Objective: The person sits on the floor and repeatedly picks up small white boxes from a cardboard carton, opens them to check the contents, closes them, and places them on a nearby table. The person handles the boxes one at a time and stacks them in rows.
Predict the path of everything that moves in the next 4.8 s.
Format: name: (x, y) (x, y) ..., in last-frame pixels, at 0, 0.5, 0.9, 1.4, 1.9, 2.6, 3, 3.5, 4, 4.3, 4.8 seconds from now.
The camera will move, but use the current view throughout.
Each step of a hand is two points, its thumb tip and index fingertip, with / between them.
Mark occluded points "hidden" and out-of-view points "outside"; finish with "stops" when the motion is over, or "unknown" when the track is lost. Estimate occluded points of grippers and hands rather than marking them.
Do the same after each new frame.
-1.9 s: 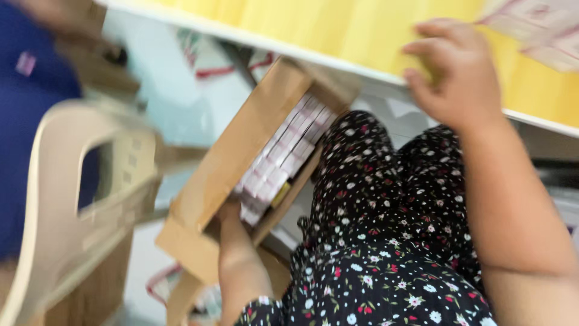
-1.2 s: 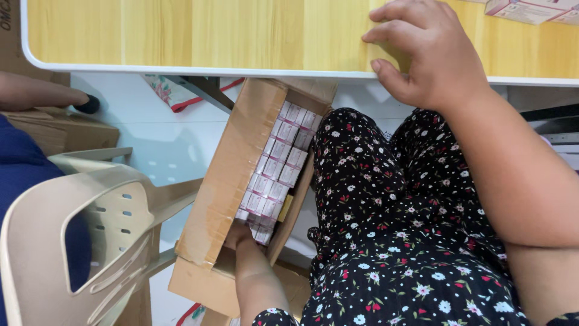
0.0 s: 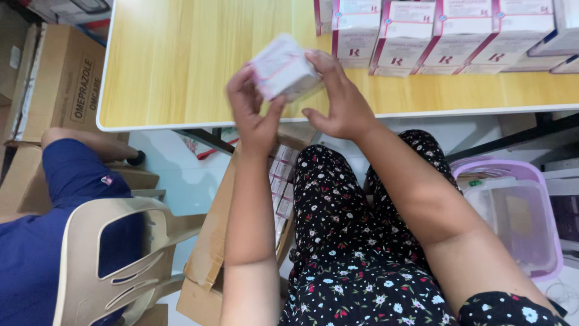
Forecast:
small white and magenta medicine box: (285, 70) (306, 67) (290, 67) (295, 67) (289, 65) (298, 69) (296, 68) (281, 67) (290, 71) (292, 69) (292, 75)
left hand: (279, 100)/(246, 75) (325, 100)/(264, 45) (298, 82)/(273, 53) (305, 86)/(302, 60) (304, 87)/(260, 51) (308, 92)/(273, 63) (307, 92)/(266, 48) (304, 86)/(263, 51) (316, 92)/(263, 57) (319, 95)/(256, 49) (313, 92)/(266, 58)
right hand: (307, 107)/(313, 54) (300, 96)/(332, 56) (316, 97)/(321, 50) (318, 94)/(324, 52) (318, 91)/(325, 75) (318, 93)/(320, 42) (321, 89)/(316, 43) (286, 90)/(280, 67) (314, 100)/(312, 70) (329, 71)/(337, 52) (298, 54)/(303, 24)

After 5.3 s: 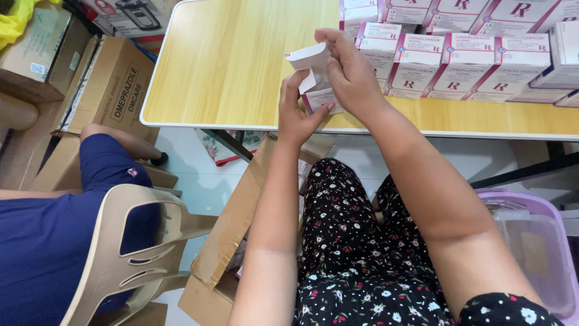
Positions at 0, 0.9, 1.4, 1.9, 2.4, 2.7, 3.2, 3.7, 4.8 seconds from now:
small white and magenta medicine box: (317, 87) (317, 87) (303, 72) (278, 19) outside outside hidden hidden hidden
left hand: (331, 105)/(307, 70) (329, 105)/(296, 64) (314, 90)/(290, 65) (284, 29)/(266, 10) outside (292, 50)/(289, 41) (270, 231)/(274, 221) (224, 240)/(206, 231) (250, 267)/(236, 248)
right hand: (327, 64)/(322, 30) (321, 81)/(320, 74) (331, 119)/(326, 92) (332, 124)/(331, 114) (329, 127)/(330, 115) (326, 124)/(323, 109) (293, 140)/(287, 108) (311, 119)/(305, 104) (320, 118)/(330, 108)

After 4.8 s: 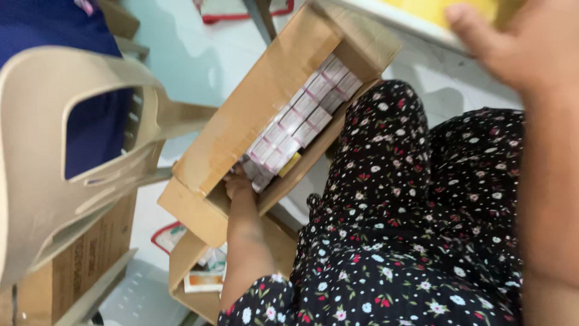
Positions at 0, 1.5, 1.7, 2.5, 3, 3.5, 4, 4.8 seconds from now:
left hand: (250, 186)/(235, 162) (525, 21)/outside (510, 11)/outside (476, 21)/outside (505, 27)/outside (503, 15)/outside (506, 30)/outside (507, 34)/outside
right hand: (460, 29)/(482, 11) outside outside outside outside outside outside outside

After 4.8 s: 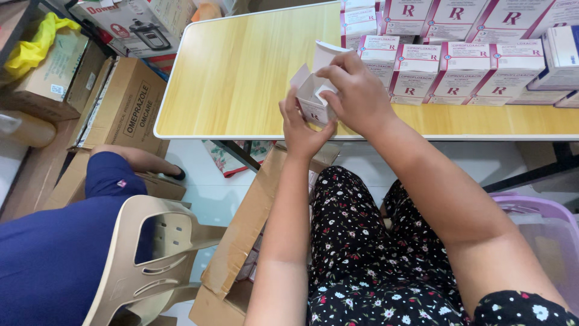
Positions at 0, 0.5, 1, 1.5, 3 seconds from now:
small white and magenta medicine box: (318, 99) (321, 99) (316, 99) (305, 89) (336, 2)
left hand: (333, 120)/(290, 88) (334, 121)/(300, 86) (335, 118)/(290, 86) (323, 108)/(293, 82) outside
right hand: (322, 97)/(319, 74) (322, 98)/(331, 45) (320, 105)/(319, 92) (328, 121)/(325, 107) (338, 138)/(337, 131)

